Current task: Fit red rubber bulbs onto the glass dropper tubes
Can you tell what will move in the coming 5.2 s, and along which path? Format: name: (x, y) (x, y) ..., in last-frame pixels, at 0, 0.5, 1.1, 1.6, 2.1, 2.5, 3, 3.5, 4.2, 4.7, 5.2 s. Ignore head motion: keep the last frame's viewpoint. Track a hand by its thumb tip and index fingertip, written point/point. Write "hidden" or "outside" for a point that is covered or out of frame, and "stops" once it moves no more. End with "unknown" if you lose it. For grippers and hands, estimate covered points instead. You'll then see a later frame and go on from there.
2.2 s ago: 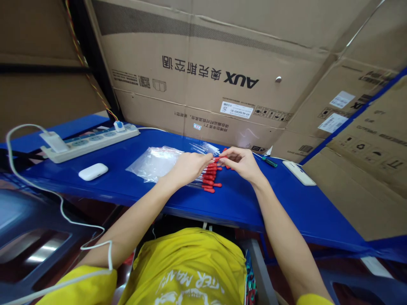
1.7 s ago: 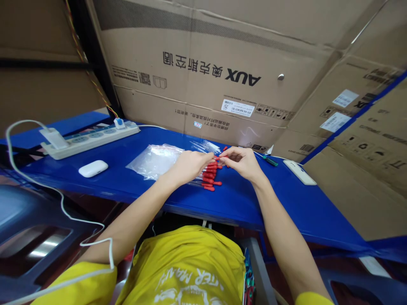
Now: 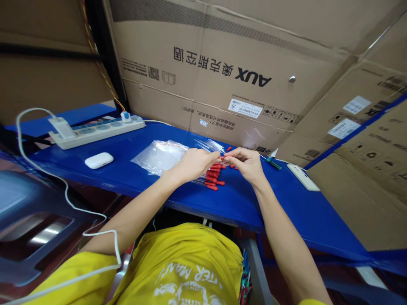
red rubber bulb: (225, 158) (224, 158) (231, 153) (229, 155) (229, 154) (231, 152) (232, 149) (219, 154) (211, 152) stops
clear glass dropper tube: (218, 157) (217, 158) (219, 154) (219, 154) (219, 154) (219, 152) (218, 152) (205, 153) (192, 144) (192, 148) (192, 149)
left hand: (217, 160)/(212, 163) (217, 161)/(211, 163) (216, 156)/(212, 160) (217, 156)/(211, 162) (219, 156)/(212, 163) (219, 154)/(215, 157) (220, 152)/(218, 154) (184, 126)/(189, 139) (172, 128)/(185, 146) (170, 133)/(182, 150) (174, 135)/(181, 151)
right hand: (225, 158)/(225, 157) (222, 160)/(223, 159) (228, 156)/(229, 153) (229, 156)/(231, 155) (228, 156)/(231, 155) (230, 153)/(230, 151) (232, 151)/(232, 149) (219, 155)/(222, 154) (210, 154)/(213, 155) (207, 157)/(212, 157) (210, 156)/(212, 158)

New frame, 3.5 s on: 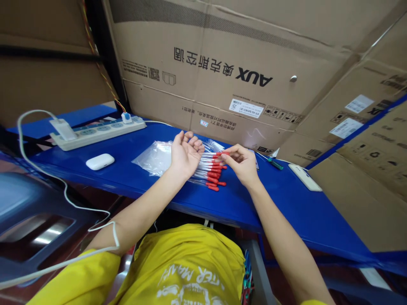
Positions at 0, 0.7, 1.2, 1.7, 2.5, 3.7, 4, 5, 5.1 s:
red rubber bulb: (220, 154) (212, 153) (214, 156) (212, 155) (211, 158) (212, 165) stops
clear glass dropper tube: (207, 154) (193, 144) (194, 149) (193, 150) (191, 151) (195, 155) (195, 155) (197, 156) (198, 156)
left hand: (185, 126)/(190, 140) (173, 129)/(187, 146) (171, 134)/(184, 150) (175, 136)/(182, 152) (176, 136)/(180, 152) (182, 138)/(185, 154) (182, 138)/(186, 154) (186, 137)/(190, 156) (186, 137)/(190, 156)
right hand: (220, 156)/(223, 155) (211, 155)/(214, 155) (209, 158)/(213, 158) (211, 157)/(214, 159) (209, 162)/(209, 161) (209, 167)/(207, 170) stops

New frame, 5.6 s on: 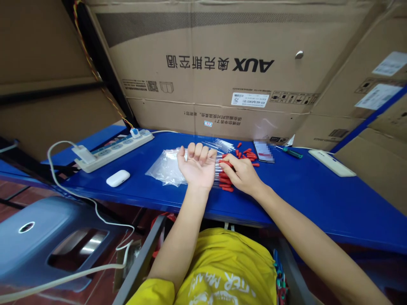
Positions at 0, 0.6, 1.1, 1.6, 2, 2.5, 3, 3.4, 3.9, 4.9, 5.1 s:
red rubber bulb: (225, 162) (221, 162) (221, 167) (221, 168) (222, 169) (219, 165) (228, 154) stops
clear glass dropper tube: (205, 158) (202, 159) (201, 161) (203, 161) (204, 162) (200, 161) (213, 155) (214, 150) (216, 155) stops
left hand: (183, 143)/(190, 159) (185, 145)/(190, 160) (191, 147)/(192, 162) (194, 147)/(193, 162) (194, 146)/(195, 163) (188, 147)/(191, 162) (177, 151)/(183, 147) (180, 149)/(185, 150) (184, 150)/(188, 153) (196, 143)/(197, 156) (196, 147)/(197, 157)
right hand: (221, 165)/(223, 169) (222, 165)/(224, 172) (218, 170)/(219, 173) (218, 172)/(219, 174) (218, 171)/(219, 174) (216, 170)/(217, 168) (230, 153)/(229, 154) (230, 152)/(229, 152) (237, 148)/(234, 151) (244, 162)/(242, 158) (243, 162)/(241, 159)

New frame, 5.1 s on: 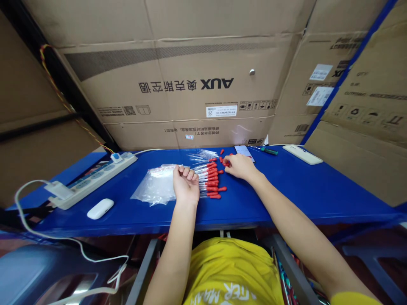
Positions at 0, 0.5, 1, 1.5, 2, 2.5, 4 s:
red rubber bulb: (227, 164) (224, 151) (221, 155) (217, 159) (211, 164) (210, 157) (201, 170)
clear glass dropper tube: hidden hidden (198, 155) (196, 154) (195, 164) (180, 166) (181, 172)
left hand: (179, 163)/(181, 172) (180, 165)/(181, 174) (181, 167)/(182, 174) (184, 162)/(187, 165) (175, 154)/(184, 165) (163, 165)/(174, 174) (162, 169)/(171, 180)
right hand: (227, 168)/(225, 165) (225, 153)/(220, 147) (206, 156)/(205, 155) (206, 153)/(205, 155) (204, 168)/(205, 170) (206, 161)/(204, 154) (196, 177)/(207, 172)

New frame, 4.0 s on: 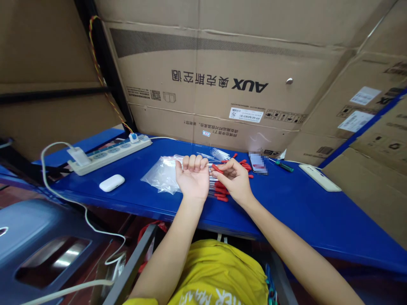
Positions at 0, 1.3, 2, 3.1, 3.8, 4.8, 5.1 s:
red rubber bulb: (217, 169) (217, 170) (219, 171) (219, 171) (218, 170) (213, 176) (213, 177)
right hand: (211, 175)/(221, 172) (213, 172)/(218, 171) (212, 174)/(215, 169) (216, 174)/(216, 172) (219, 175)/(219, 171) (214, 180)/(214, 181) (212, 179)/(212, 177)

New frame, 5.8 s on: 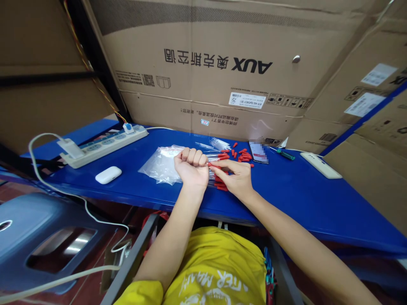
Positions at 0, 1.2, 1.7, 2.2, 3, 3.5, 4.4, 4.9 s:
red rubber bulb: (214, 166) (217, 165) (220, 165) (215, 161) (217, 166) (220, 167) (220, 167) (221, 155)
clear glass dropper tube: (194, 160) (198, 160) (201, 159) (196, 157) (197, 159) (200, 160) (202, 159) (201, 151)
left hand: (185, 149)/(184, 162) (186, 147)/(187, 164) (188, 148)/(191, 164) (182, 146)/(185, 163) (186, 143)/(186, 161) (185, 142)/(187, 163) (191, 145)/(191, 163) (182, 135)/(194, 148)
right hand: (211, 168)/(208, 167) (213, 168)/(213, 165) (216, 166)/(215, 164) (215, 163)/(216, 161) (217, 169)/(217, 175) (218, 170)/(217, 175) (214, 170)/(216, 174) (223, 158)/(223, 162)

